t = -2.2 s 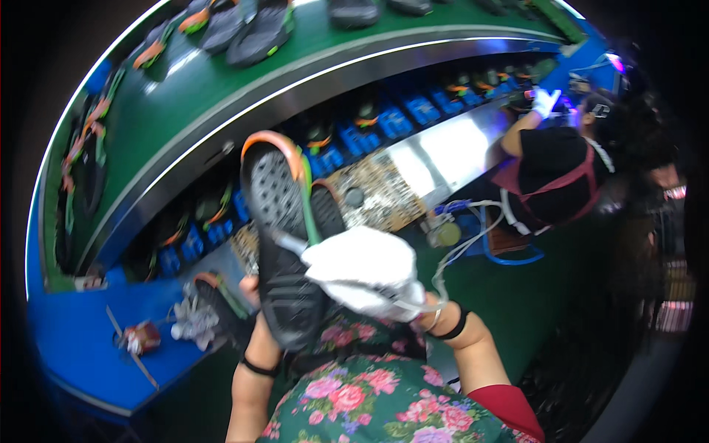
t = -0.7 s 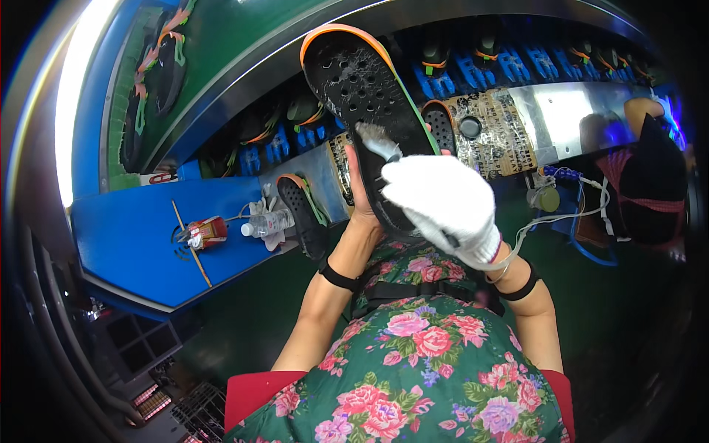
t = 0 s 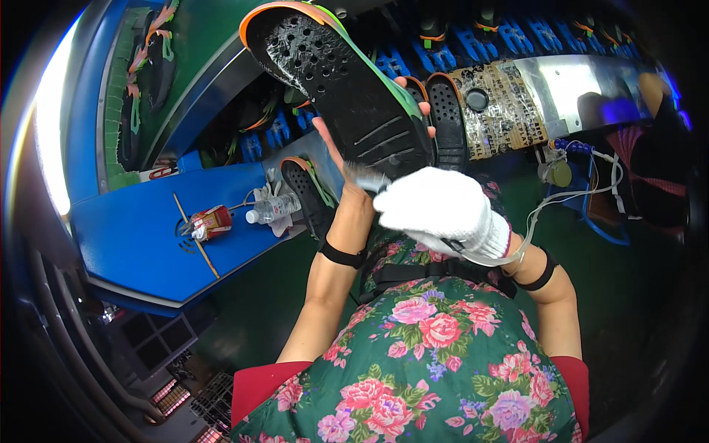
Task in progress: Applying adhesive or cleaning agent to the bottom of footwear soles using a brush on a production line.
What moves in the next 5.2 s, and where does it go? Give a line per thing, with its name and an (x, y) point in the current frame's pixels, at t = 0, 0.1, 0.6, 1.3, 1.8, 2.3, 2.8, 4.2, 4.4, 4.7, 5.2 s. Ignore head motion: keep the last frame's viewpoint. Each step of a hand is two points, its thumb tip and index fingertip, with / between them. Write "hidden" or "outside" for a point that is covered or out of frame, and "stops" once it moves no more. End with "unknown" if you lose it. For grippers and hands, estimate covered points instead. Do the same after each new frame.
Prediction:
black sole with orange and green trim: (346, 97) (342, 105) (370, 96) (437, 96) (408, 137) (183, 47) hidden hidden hidden hidden hidden
black sole with orange and green trim: hidden hidden hidden hidden hidden outside hidden (415, 184) (407, 183) (400, 158) (404, 144)
glue brush with feed tube: (393, 194) (392, 215) (404, 207) (406, 202) (443, 99) (448, 125) (455, 157) (433, 134) (427, 144) (445, 134) (391, 148)
left hand: (304, 120)/(390, 79) (300, 124)/(386, 78) (306, 120)/(403, 86) (363, 105)/(398, 103) (361, 134)/(423, 136) (163, 89)/(211, 26) outside (339, 157)/(411, 153) (344, 160)/(420, 160) (336, 145)/(404, 123) (351, 157)/(419, 126)
right hand: (404, 220)/(391, 208) (408, 229)/(397, 219) (406, 239)/(393, 232) (416, 230)/(402, 225) (445, 125)/(428, 115) (455, 134)/(446, 115) (449, 162)/(443, 145) (425, 146)/(412, 123) (422, 153)/(411, 131) (439, 143)/(434, 125) (414, 171)/(398, 149)

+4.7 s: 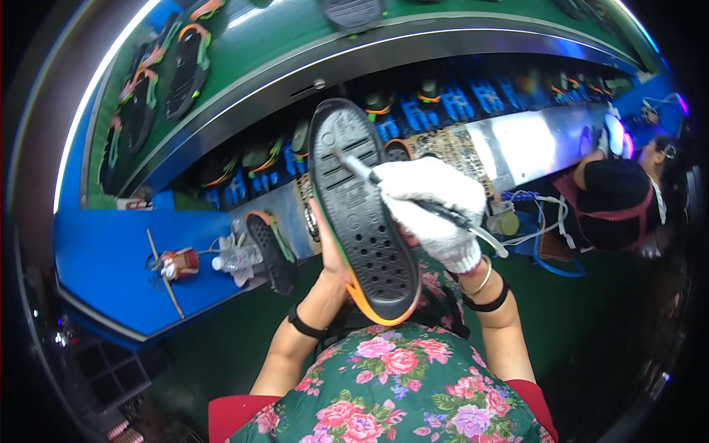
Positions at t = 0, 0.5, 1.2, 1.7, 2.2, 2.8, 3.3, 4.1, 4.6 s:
black sole with orange and green trim: (361, 213) (364, 202) (339, 198) (334, 197) (317, 191) (299, 176) (289, 175) (296, 158) (304, 159)
glue brush with feed tube: (399, 193) (355, 204) (341, 226) (356, 218) (351, 257) (352, 254) (354, 254) (357, 258) (356, 251)
left hand: (304, 201)/(365, 184) (315, 213)/(376, 187) (308, 214)/(367, 196) (287, 208)/(351, 189) (266, 201)/(361, 196) (238, 205)/(336, 178) (243, 201)/(323, 172) (228, 202)/(328, 157) (252, 190)/(339, 157)
right hand: (393, 200)/(390, 185) (373, 223)/(361, 205) (358, 252)/(343, 232) (357, 252)/(339, 239) (356, 279)/(339, 267) (363, 276)/(351, 266) (365, 277)/(354, 273) (361, 287)/(345, 278) (368, 278)/(358, 269)

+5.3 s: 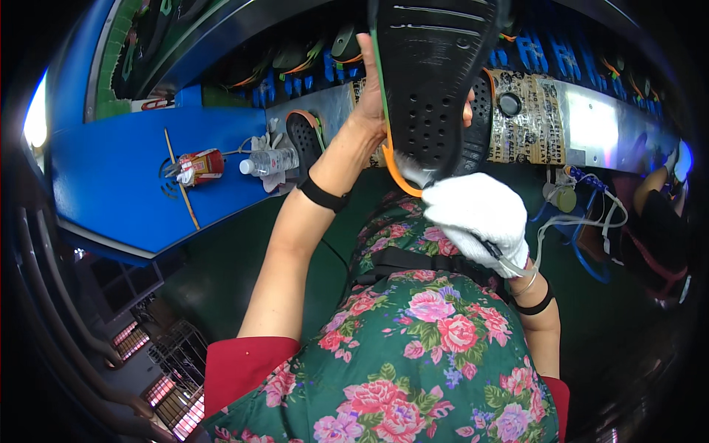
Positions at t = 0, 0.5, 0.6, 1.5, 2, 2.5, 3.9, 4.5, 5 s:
black sole with orange and green trim: (427, 72) (479, 101) (480, 100) (440, 134) (421, 113) (457, 131) (401, 69) (395, 69) (429, 75)
glue brush with feed tube: (445, 205) (432, 221) (437, 199) (496, 170) (474, 159) (477, 115) (421, 187) (429, 210) (440, 188)
left hand: (338, 41)/(465, 54) (389, 42)/(480, 91) (406, 45)/(478, 91) (435, 150)/(456, 152) (343, 138)/(439, 107) (389, 138)/(456, 133) (351, 78)/(457, 63) (339, 74)/(443, 51) (341, 66)/(463, 65)
right hand: (444, 219)/(438, 213) (442, 247)/(431, 234) (443, 228)/(431, 219) (487, 176)/(483, 168) (469, 186)/(467, 179) (468, 160)/(444, 135) (427, 209)/(420, 197) (435, 232)/(429, 219) (439, 219)/(425, 209)

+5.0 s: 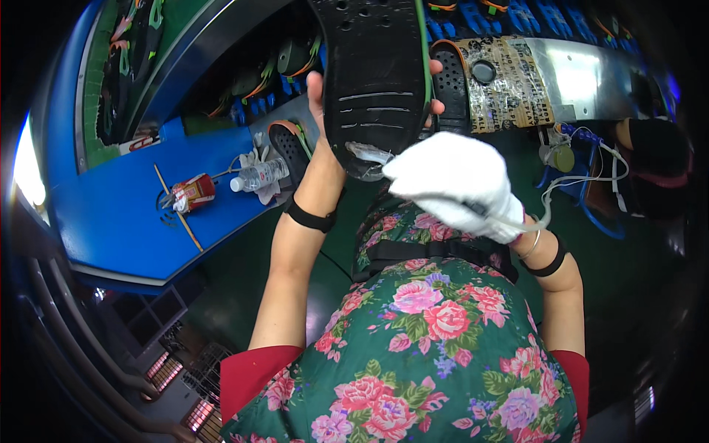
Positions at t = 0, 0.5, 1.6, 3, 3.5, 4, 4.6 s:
black sole with orange and green trim: (374, 61) (439, 71) (232, 70) hidden hidden hidden hidden
black sole with orange and green trim: hidden hidden outside outside (409, 137) (419, 103) (429, 116)
glue brush with feed tube: (408, 171) (404, 185) (449, 112) (552, 105) (463, 87) (477, 86) (442, 105)
left hand: (286, 74)/(410, 42) (355, 58)/(403, 62) (177, 150)/(286, 55) (147, 80)/(153, 57) (330, 70)/(384, 72) (340, 88)/(432, 75) (356, 115)/(440, 97)
right hand: (415, 203)/(394, 195) (409, 217)/(391, 215) (464, 133)/(469, 123) (547, 108)/(548, 90) (445, 100)/(441, 73) (466, 99)/(463, 74) (456, 133)/(441, 107)

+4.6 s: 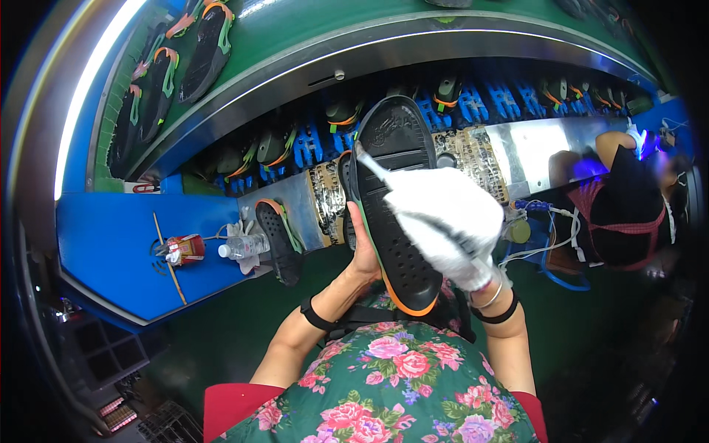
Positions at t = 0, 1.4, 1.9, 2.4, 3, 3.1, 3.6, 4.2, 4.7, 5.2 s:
black sole with orange and green trim: (399, 205) (349, 180) (338, 162) (324, 157) (315, 146) (315, 143) (317, 145) (339, 144) (363, 167) (411, 170)
glue brush with feed tube: (408, 197) (372, 233) (371, 231) (374, 238) (380, 245) (379, 245) (368, 241) (385, 248) (386, 262) (384, 252)
left hand: (341, 202)/(408, 188) (307, 188)/(376, 177) (280, 173)/(376, 176) (261, 176)/(361, 161) (248, 177)/(360, 150) (246, 182)/(358, 150) (253, 180)/(354, 142) (262, 150)/(370, 123) (286, 138)/(393, 140) (363, 134)/(413, 175)
right hand: (418, 218)/(407, 199) (374, 254)/(356, 238) (363, 259)/(346, 246) (378, 265)/(365, 252) (390, 262)/(382, 252) (387, 265)/(379, 257) (371, 269)/(359, 256) (391, 265)/(387, 258) (389, 278)/(381, 267) (383, 279)/(370, 270)

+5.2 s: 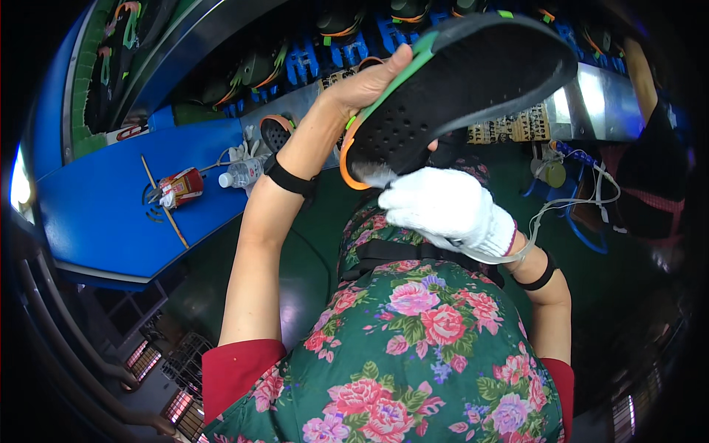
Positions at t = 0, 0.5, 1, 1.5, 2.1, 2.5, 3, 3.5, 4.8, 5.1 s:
black sole with orange and green trim: (449, 91) (390, 99) (398, 105) (429, 112) (438, 108) (428, 87) (408, 56) (400, 41) (433, 62) (457, 69)
glue brush with feed tube: (410, 190) (482, 148) (469, 180) (501, 117) (464, 105) (442, 116) (460, 110) (421, 162) (428, 190) (431, 172)
left hand: (387, 40)/(448, 95) (359, 96)/(385, 108) (339, 97)/(397, 97) (371, 114)/(440, 105) (383, 116)/(449, 119) (371, 96)/(444, 99) (350, 74)/(441, 65) (338, 58)/(453, 37) (344, 34)/(466, 46) (378, 42)/(439, 56)
right hand: (407, 223)/(392, 214) (457, 150)/(457, 136) (447, 185)/(444, 169) (490, 136)/(480, 108) (460, 137)/(449, 119) (446, 155)/(430, 134) (457, 149)/(455, 135) (414, 191)/(403, 177) (421, 224)/(405, 213) (431, 205)/(417, 194)

